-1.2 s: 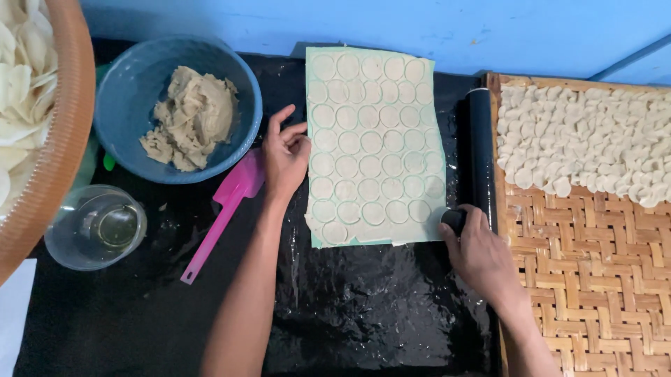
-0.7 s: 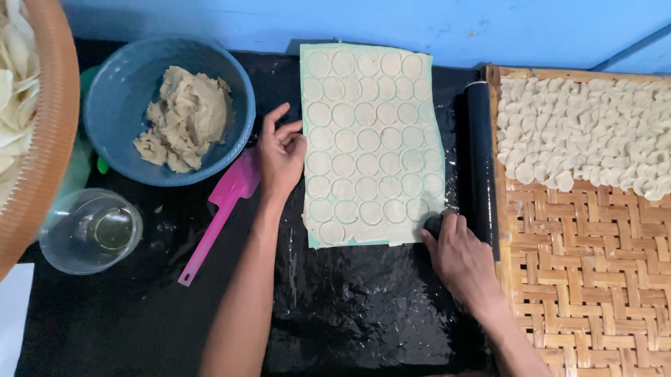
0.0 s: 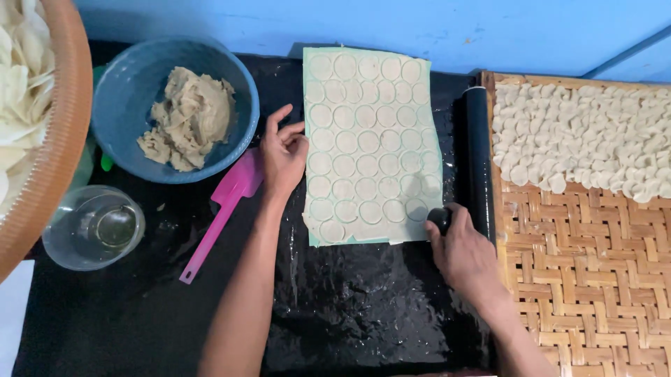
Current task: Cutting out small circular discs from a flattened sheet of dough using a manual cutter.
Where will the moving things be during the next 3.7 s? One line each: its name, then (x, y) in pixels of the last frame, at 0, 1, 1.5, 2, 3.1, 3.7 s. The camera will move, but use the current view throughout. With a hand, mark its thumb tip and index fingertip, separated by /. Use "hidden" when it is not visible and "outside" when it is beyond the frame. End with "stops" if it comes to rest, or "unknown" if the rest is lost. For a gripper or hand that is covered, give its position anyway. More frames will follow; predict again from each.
small black round cutter: (438, 219) (406, 227) (380, 228) (378, 229) (387, 213) hidden
flattened dough sheet on green mat: (371, 147) (371, 147) (371, 147) (371, 147) (371, 147) (367, 188)
left hand: (304, 138)/(290, 109) (304, 137)/(288, 107) (304, 137)/(290, 108) (304, 137)/(288, 107) (302, 137)/(287, 108) (303, 197)/(306, 174)
right hand: (431, 224)/(454, 208) (397, 235)/(423, 221) (370, 239)/(392, 222) (369, 238)/(395, 223) (371, 222)/(397, 217) (424, 127)/(456, 98)

